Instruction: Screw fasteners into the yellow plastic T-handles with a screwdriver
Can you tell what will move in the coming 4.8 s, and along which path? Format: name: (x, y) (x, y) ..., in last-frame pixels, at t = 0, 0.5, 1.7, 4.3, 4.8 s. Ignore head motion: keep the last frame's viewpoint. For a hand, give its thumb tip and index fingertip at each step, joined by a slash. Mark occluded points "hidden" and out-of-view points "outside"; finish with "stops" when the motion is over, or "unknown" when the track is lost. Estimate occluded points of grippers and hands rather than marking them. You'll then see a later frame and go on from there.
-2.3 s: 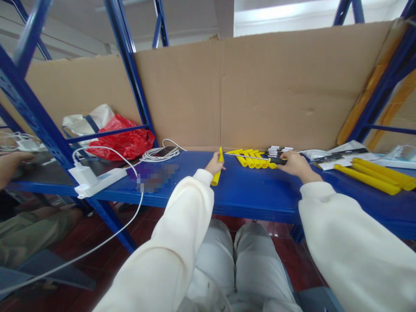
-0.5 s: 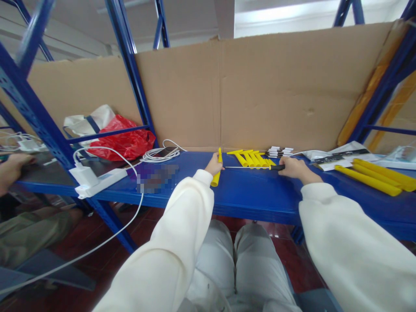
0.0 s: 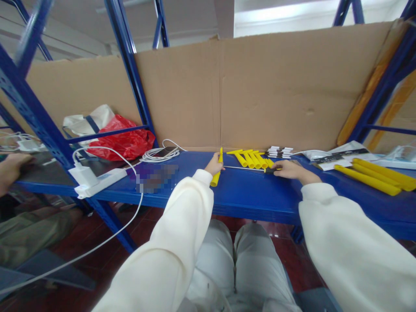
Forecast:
yellow plastic T-handle: (218, 167) (220, 168) (224, 169) (290, 163) (271, 143)
left hand: (222, 163)/(222, 153) (226, 164)/(226, 153) (230, 168)/(234, 155) (294, 161)/(297, 155) (264, 150)/(281, 139)
right hand: (274, 173)/(269, 171) (247, 162)/(242, 160) (233, 157)/(235, 157) (298, 162)/(298, 160) (278, 146)/(278, 152)

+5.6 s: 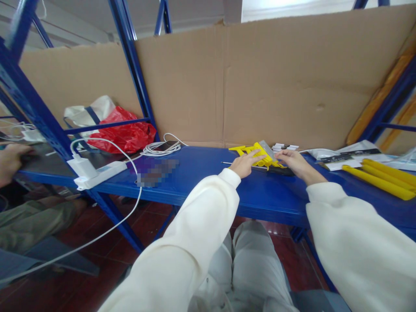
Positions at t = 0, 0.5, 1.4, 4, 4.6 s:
flat metal scraper blade: (267, 150) (304, 160) hidden hidden hidden
left hand: (246, 165)/(267, 156) (244, 163)/(260, 157) (245, 165)/(261, 161) (248, 167)/(263, 163) (249, 167)/(263, 164)
right hand: (268, 154)/(275, 157) (296, 156)/(302, 160) unknown

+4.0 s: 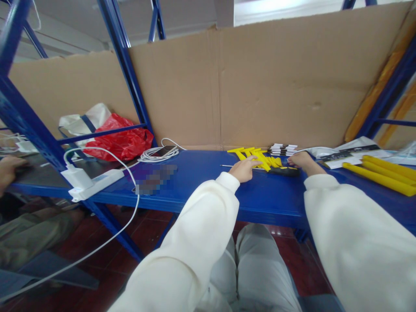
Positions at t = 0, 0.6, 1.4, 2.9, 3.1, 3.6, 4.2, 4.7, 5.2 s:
yellow plastic T-handle: (257, 159) (259, 158) (258, 158) (274, 151) (275, 150) (243, 146) (233, 153) stops
left hand: (248, 169)/(263, 164) (248, 169)/(263, 165) (248, 169)/(263, 164) (258, 165)/(265, 152) (260, 164)/(264, 152) (241, 153)/(242, 147) (242, 160)/(241, 159) (245, 158)/(245, 156) unknown
right hand: (283, 157)/(282, 159) (276, 164)/(277, 165) (276, 162)/(274, 163) (289, 138)/(297, 142) (292, 138)/(299, 142) (284, 139)/(286, 141) (272, 145)/(277, 145) (269, 145)/(274, 146) (268, 147)/(274, 147)

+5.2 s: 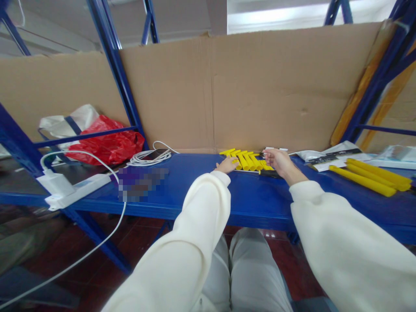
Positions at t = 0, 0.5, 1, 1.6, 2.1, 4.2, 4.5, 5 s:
long yellow scraper with packaged head: (353, 177) (353, 177) (353, 177) (353, 177) (353, 177) (352, 177) (341, 165) (275, 137)
right hand: (260, 151)/(265, 150) (259, 151)/(264, 151) (258, 150)/(264, 151) (258, 151)/(263, 152) (257, 151)/(263, 153) (337, 166)/(354, 172) (337, 168)/(346, 166) (272, 143)/(276, 141)

